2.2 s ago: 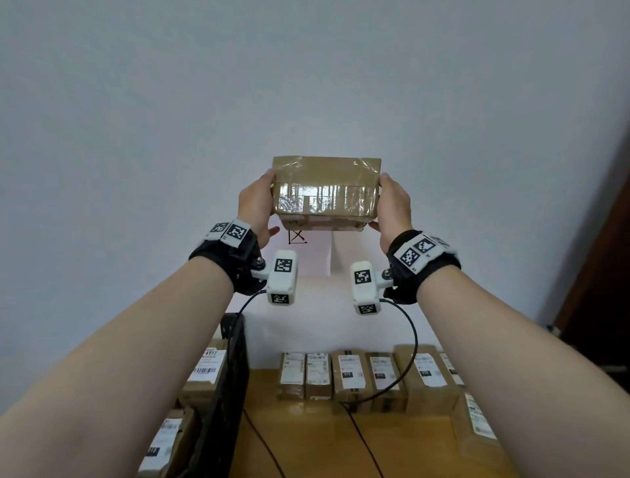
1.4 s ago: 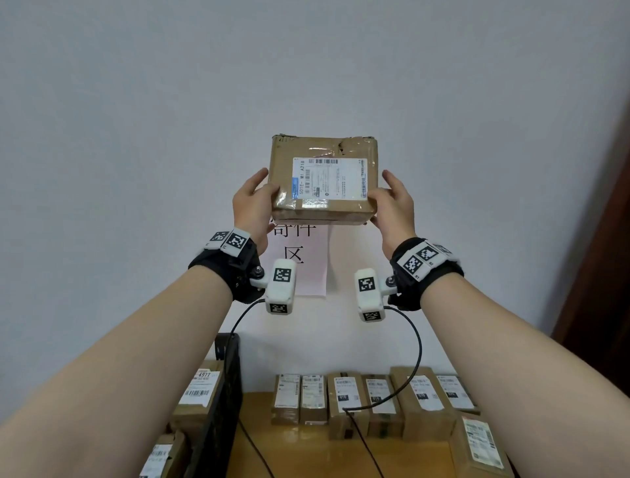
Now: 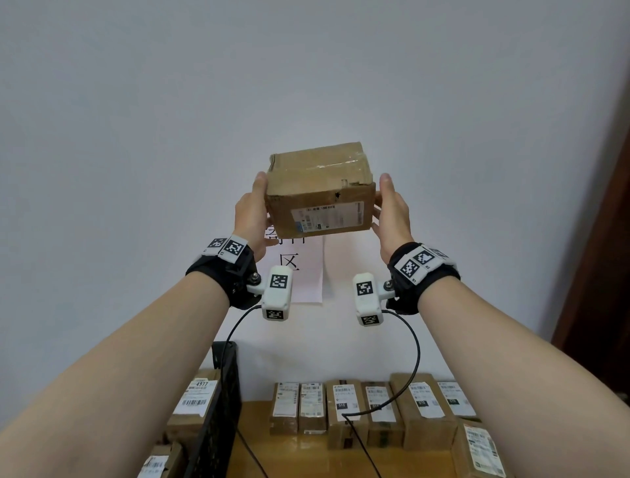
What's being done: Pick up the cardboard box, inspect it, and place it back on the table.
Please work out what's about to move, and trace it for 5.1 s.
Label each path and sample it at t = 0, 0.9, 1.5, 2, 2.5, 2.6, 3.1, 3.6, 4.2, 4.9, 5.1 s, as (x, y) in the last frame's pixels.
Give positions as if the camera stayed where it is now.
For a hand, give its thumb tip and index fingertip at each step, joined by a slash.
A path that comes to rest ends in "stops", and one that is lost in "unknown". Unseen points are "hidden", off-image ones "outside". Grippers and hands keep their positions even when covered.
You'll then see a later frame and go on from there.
cardboard box with blue-and-white shipping label and pink print: (321, 190) (323, 190) (323, 203) (324, 180) (321, 184) (321, 184) (320, 191) (324, 198) (315, 214) (322, 206) (328, 199)
left hand: (266, 174)/(279, 192) (285, 186)/(285, 181) (272, 174)/(285, 189) (281, 206)/(286, 185) (280, 201)/(287, 190) (272, 191)/(285, 195) (291, 189)/(288, 191) (290, 187)/(294, 190) (276, 183)/(287, 198) (292, 181)/(300, 198) (301, 201)/(302, 187)
right hand: (384, 177)/(367, 196) (375, 204)/(365, 185) (381, 190)/(367, 193) (369, 208)/(371, 186) (367, 207)/(369, 186) (367, 206)/(368, 185) (357, 200)/(353, 185) (353, 205)/(347, 184) (349, 209)/(342, 193) (359, 190)/(350, 200) (352, 206)/(354, 192)

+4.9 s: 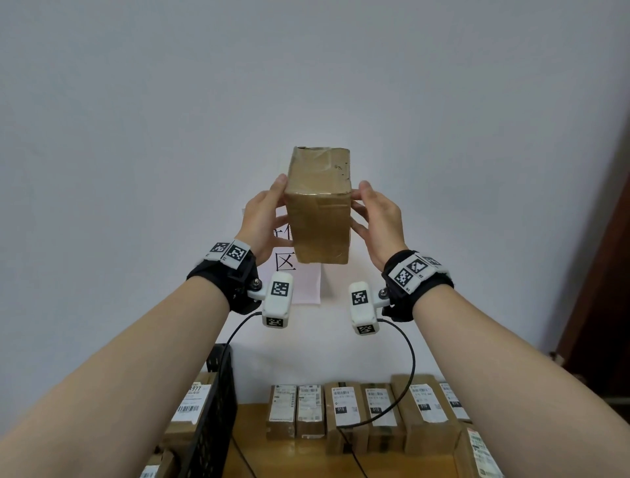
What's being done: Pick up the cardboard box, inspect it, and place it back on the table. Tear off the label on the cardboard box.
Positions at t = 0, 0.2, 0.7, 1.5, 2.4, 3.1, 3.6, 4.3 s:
cardboard box with blue-and-white shipping label and pink print: (320, 204) (326, 196) (330, 219) (319, 422) outside outside outside outside
left hand: (286, 176)/(296, 194) (297, 198)/(297, 183) (298, 216)/(298, 207) (295, 423)/(292, 408) outside outside outside outside
right hand: (360, 186)/(350, 197) (353, 204)/(355, 187) (354, 238)/(366, 206) (346, 428)/(350, 436) outside outside outside (344, 470)/outside

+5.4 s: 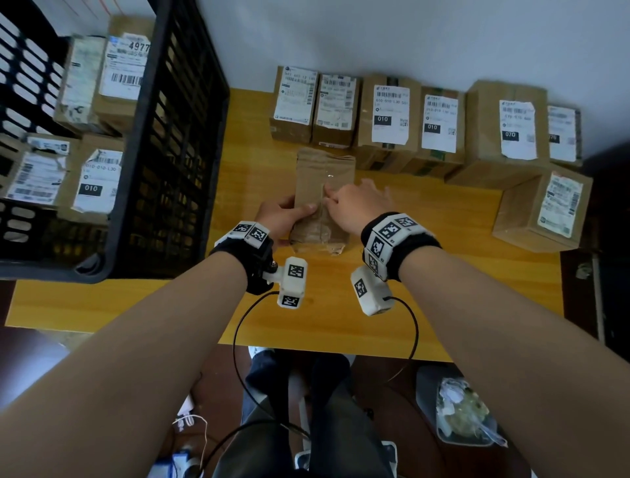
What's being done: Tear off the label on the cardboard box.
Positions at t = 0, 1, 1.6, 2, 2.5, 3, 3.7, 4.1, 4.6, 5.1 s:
cardboard box with blue-and-white shipping label and pink print: (323, 200) (336, 206) (340, 207) (339, 206) (340, 209) (340, 200) (324, 197) (324, 193) (322, 192) (333, 173)
left hand: (314, 204)/(306, 198) (311, 203)/(305, 195) (315, 215)/(306, 205) (316, 215)/(305, 204) (314, 216)/(304, 204) (317, 209)/(303, 202) (315, 203)/(306, 197) (315, 200)/(310, 195) (310, 198)/(294, 179) (311, 181)/(300, 184)
right hand: (327, 196)/(327, 193) (347, 179)/(334, 192) (341, 206)/(342, 201) (341, 210)/(344, 203) (375, 189)/(361, 198) (378, 177)/(360, 184) (328, 195)/(329, 207) (326, 196)/(330, 203) (356, 165)/(352, 158) (379, 157)/(366, 174)

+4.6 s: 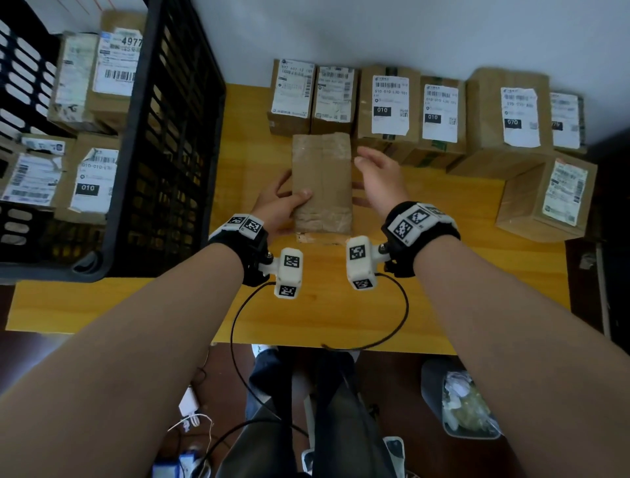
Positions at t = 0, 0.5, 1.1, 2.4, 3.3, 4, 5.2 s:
cardboard box with blue-and-white shipping label and pink print: (323, 185) (333, 165) (342, 162) (331, 187) (333, 169) (333, 170) (326, 173)
left hand: (311, 192)/(293, 174) (311, 174)/(300, 178) (328, 184)/(312, 177) (294, 149)/(306, 173) (317, 181)/(305, 172) (320, 183)/(307, 178) (313, 189)/(298, 168)
right hand: (357, 157)/(353, 150) (380, 147)/(367, 166) (345, 161)/(343, 161) (364, 136)/(359, 165) (343, 152)/(331, 155) (336, 171)/(337, 160) (360, 142)/(351, 164)

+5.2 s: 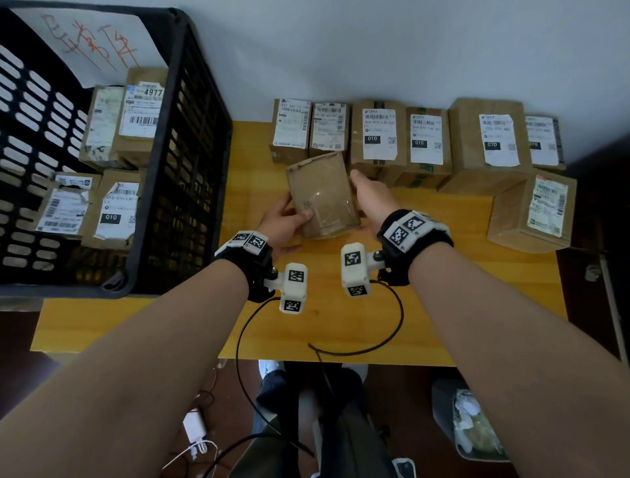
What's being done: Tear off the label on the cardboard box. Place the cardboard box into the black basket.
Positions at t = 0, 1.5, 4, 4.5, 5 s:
cardboard box with blue-and-white shipping label and pink print: (323, 196) outside (52, 82) (40, 74) (1, 1)
small cardboard box with torn barcode label: (66, 206) (66, 206) hidden hidden outside
left hand: (312, 211)/(298, 193) outside unknown
right hand: (351, 169)/(345, 187) outside (46, 80)/(103, 59) (31, 71)/(95, 51) outside

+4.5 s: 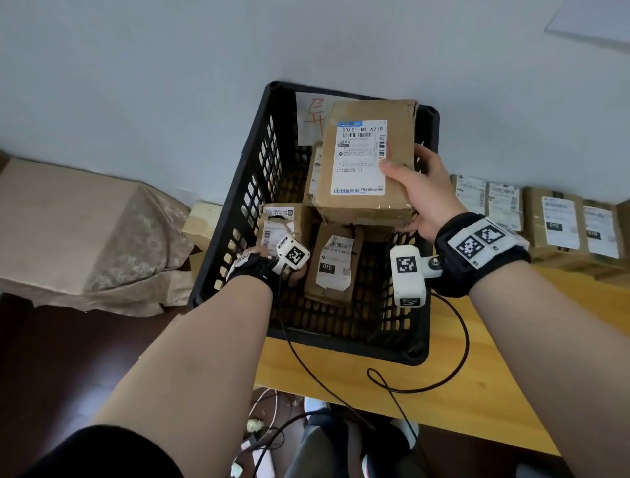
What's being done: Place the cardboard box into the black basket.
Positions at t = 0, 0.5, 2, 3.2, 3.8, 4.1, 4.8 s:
cardboard box with blue-and-white shipping label and pink print: (366, 161) (390, 116) (391, 138) (370, 164) (288, 231) (272, 207) (243, 204)
small cardboard box with torn barcode label: hidden (287, 176) (299, 171) (334, 186) stops
small cardboard box with white 010 label: (335, 263) (335, 263) (335, 263) (335, 263) (339, 267) (331, 274) (328, 283)
right hand: (382, 164)/(409, 147) (407, 125)/(436, 110) (404, 149)/(432, 134) (382, 167)/(419, 152) (347, 229)/(345, 239) (318, 259)/(323, 257) (320, 263)/(335, 261)

